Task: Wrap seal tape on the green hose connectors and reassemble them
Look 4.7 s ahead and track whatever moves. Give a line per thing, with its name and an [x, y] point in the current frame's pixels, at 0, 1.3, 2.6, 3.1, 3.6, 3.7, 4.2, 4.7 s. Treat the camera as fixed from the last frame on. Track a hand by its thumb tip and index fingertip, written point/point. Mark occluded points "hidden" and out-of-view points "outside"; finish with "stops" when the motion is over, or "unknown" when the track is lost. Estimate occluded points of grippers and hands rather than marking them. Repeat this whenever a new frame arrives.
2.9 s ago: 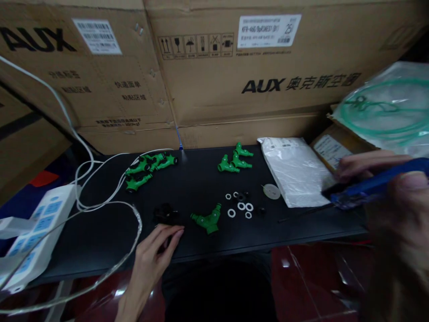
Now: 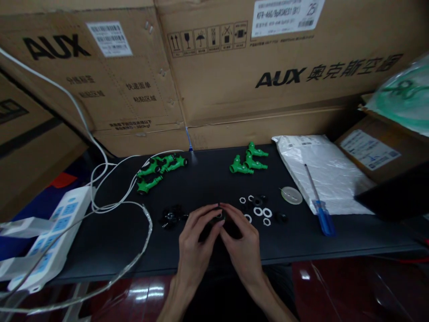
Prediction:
round metal lid with pin: [292, 195] [288, 194] [251, 217] [249, 218] [248, 218] stops
left hand: [218, 221]/[222, 210] [219, 219]/[214, 220] [229, 226]/[226, 207] [230, 228]/[227, 209] [230, 228]/[228, 210] [229, 229]/[228, 210] [228, 229]/[227, 212] [228, 229]/[223, 210]
right hand: [223, 220]/[219, 206] [281, 188]/[287, 189] [236, 219]/[239, 220] [236, 219]/[238, 221] [236, 220]/[237, 223] [236, 219]/[238, 224] [231, 220]/[235, 225] [231, 224]/[234, 221]

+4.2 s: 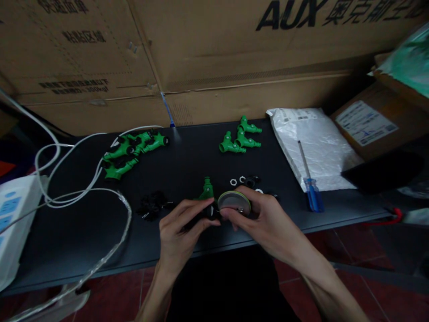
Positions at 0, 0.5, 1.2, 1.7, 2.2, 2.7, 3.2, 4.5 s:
round metal lid with pin: [234, 204] [236, 205] [250, 211] [262, 219] [274, 209] [281, 213] [263, 217] [249, 215]
green Y-shaped hose connector: [207, 191] [207, 191] [207, 191] [207, 191] [207, 191] [208, 201] [212, 202] [210, 217]
black threaded adapter: [210, 211] [209, 210] [229, 210] [244, 213] [253, 198] [257, 201] hidden hidden
small white washer: [212, 211] [210, 210] [231, 208] [243, 217] [243, 204] [242, 192] stops
wide white washer: hidden hidden hidden hidden hidden hidden [215, 203] [216, 215]
left hand: [216, 217]/[215, 201] [216, 219]/[211, 199] [227, 219]/[232, 213] [243, 224]/[246, 222] [242, 193]/[247, 192] [198, 199]/[207, 188] [210, 208]/[223, 193] [214, 221]/[218, 205]
right hand: [220, 209]/[224, 214] [220, 216]/[223, 210] [240, 213]/[234, 203] [251, 219]/[243, 212] [262, 207]/[257, 193] [267, 211]/[263, 197] [250, 218]/[248, 223] [233, 217]/[236, 224]

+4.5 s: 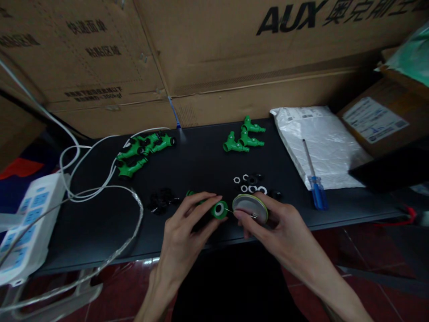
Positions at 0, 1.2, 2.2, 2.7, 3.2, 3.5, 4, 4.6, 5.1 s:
round metal lid with pin: [250, 209] [245, 212] [245, 213] [246, 212] [251, 208] [249, 208] [241, 220] [241, 219] [279, 219]
green Y-shaped hose connector: [213, 209] [215, 218] [213, 228] [215, 218] [221, 211] [226, 201] [221, 202] [220, 201] [251, 211]
wide white washer: [219, 209] [223, 215] [218, 225] [221, 215] [216, 209] [221, 197] [219, 206] [217, 215] [213, 201]
left hand: [217, 215]/[221, 199] [217, 215]/[221, 208] [225, 230]/[218, 216] [221, 220]/[220, 208] [221, 214]/[218, 197] [219, 213]/[220, 203] [219, 212]/[219, 211] [217, 214]/[215, 215] [216, 206]/[215, 206]
right hand: [235, 210]/[238, 217] [234, 213]/[242, 221] [230, 227]/[235, 227] [229, 217]/[233, 220] [243, 205]/[236, 193] [240, 207]/[233, 194] [227, 219]/[224, 207] [226, 217]/[223, 206] [266, 219]/[258, 208]

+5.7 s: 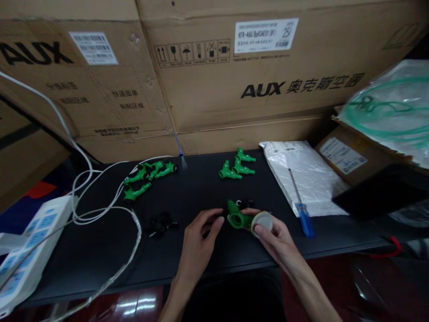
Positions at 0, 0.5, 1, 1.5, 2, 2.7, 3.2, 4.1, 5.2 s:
round metal lid with pin: [262, 224] [246, 243] [279, 227] [255, 211] [262, 218] [233, 233] [231, 232] [227, 240] [233, 248]
green Y-shaped hose connector: [237, 217] [215, 231] [212, 232] [214, 232] [213, 228] [206, 260] [205, 264] [203, 267] [200, 266]
wide white washer: [221, 221] [230, 218] stops
left hand: [222, 219]/[225, 212] [209, 238]/[212, 226] [207, 241]/[210, 228] [221, 244]/[224, 226] [222, 241]/[227, 229] [206, 236]/[211, 226] [205, 239]/[211, 228] [203, 244]/[209, 231] [208, 249]/[212, 235]
right hand: [253, 225]/[245, 214] [238, 250]/[228, 234] [268, 219]/[272, 205] [243, 207]/[243, 196] [248, 214]/[248, 206] [214, 245]/[220, 247] [213, 239]/[219, 248] [206, 243]/[212, 250] [214, 248]/[214, 257]

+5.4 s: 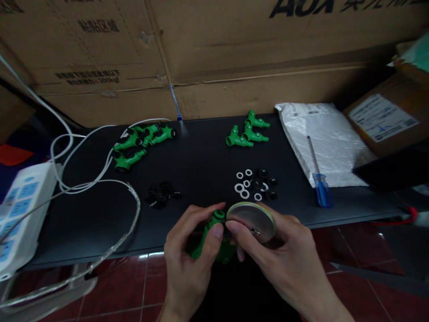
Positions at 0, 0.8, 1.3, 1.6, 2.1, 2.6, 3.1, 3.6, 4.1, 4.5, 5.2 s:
round metal lid with pin: [251, 223] [258, 223] [255, 227] [271, 228] [284, 223] [285, 215] [256, 215] [257, 202] [255, 203] [256, 205] [259, 214]
green Y-shaped hose connector: [213, 241] [207, 235] [225, 224] [239, 227] [253, 221] [252, 206] [221, 204] [213, 213] [218, 233] [218, 237] [218, 243]
left hand: [219, 222]/[226, 210] [201, 202]/[208, 201] [217, 187]/[215, 201] [228, 191]/[222, 211] [237, 184]/[240, 188] [235, 198]/[246, 186] [219, 211]/[229, 192] [221, 198]/[215, 192] [223, 206]/[220, 199] [222, 211]/[220, 205] [221, 216]/[219, 218]
right hand: [227, 221]/[227, 231] [234, 222]/[231, 224] [238, 228]/[231, 234] [256, 231]/[255, 243] [275, 222]/[268, 226] [280, 214]/[273, 210] [249, 219]/[242, 210] [241, 208]/[243, 220] [229, 212]/[240, 220] [232, 211]/[243, 225] [234, 213]/[245, 234]

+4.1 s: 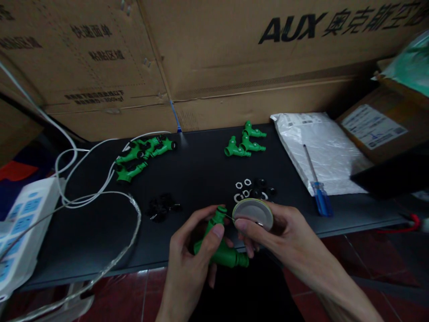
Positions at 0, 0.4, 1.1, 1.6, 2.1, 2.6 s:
round metal lid with pin: [253, 216] [254, 218] [257, 227] [256, 231] [256, 236] [262, 242]
green Y-shaped hose connector: [219, 248] [218, 252] [218, 258] [224, 268] [227, 278] [228, 274]
left hand: [222, 219]/[220, 211] [222, 225]/[220, 217] [221, 229]/[219, 232] [222, 231]/[221, 235] [224, 232]/[229, 237] [223, 232]/[230, 228]
right hand: [228, 226]/[239, 234] [231, 225]/[243, 239] [233, 227]/[244, 248] [231, 234]/[235, 248] [229, 244]/[234, 253] [236, 240]/[237, 254]

